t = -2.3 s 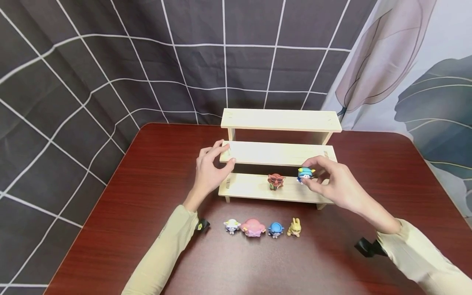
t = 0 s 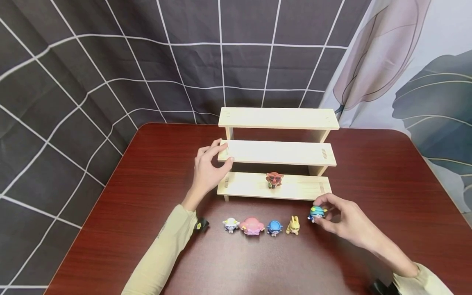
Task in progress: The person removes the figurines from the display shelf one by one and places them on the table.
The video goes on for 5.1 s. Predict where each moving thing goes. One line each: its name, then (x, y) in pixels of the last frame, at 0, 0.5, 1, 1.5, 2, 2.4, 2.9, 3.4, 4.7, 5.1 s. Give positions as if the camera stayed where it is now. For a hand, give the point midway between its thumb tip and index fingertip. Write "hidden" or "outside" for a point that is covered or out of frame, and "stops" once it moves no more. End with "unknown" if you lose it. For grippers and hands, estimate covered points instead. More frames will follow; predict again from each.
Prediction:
teal and blue figurine with yellow horns: (316, 214) (314, 220) (314, 223) stops
right hand: (318, 216) (317, 222) (315, 225) (314, 229) (314, 230) (313, 229) (317, 221) (314, 205) (284, 183) (279, 183)

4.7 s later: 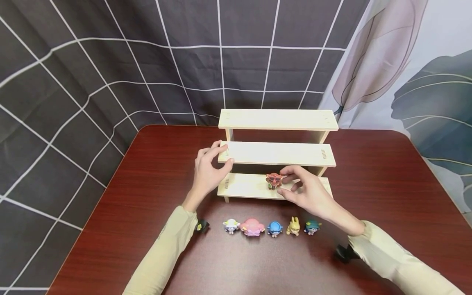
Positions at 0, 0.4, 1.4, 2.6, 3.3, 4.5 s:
red figurine: (274, 180) (274, 180) (275, 180) (294, 187) (311, 193) (337, 212)
right hand: (284, 184) (279, 183) (277, 184) (295, 192) (313, 197) (341, 217)

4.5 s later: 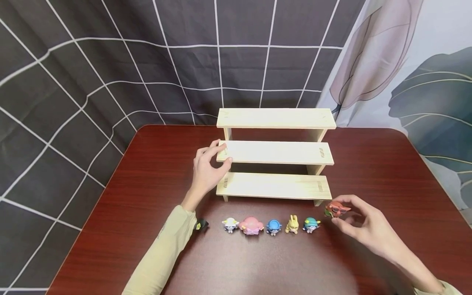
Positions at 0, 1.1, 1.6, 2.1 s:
red figurine: (336, 210) (336, 220) (336, 220) hidden
right hand: (339, 215) (338, 225) (337, 226) unknown

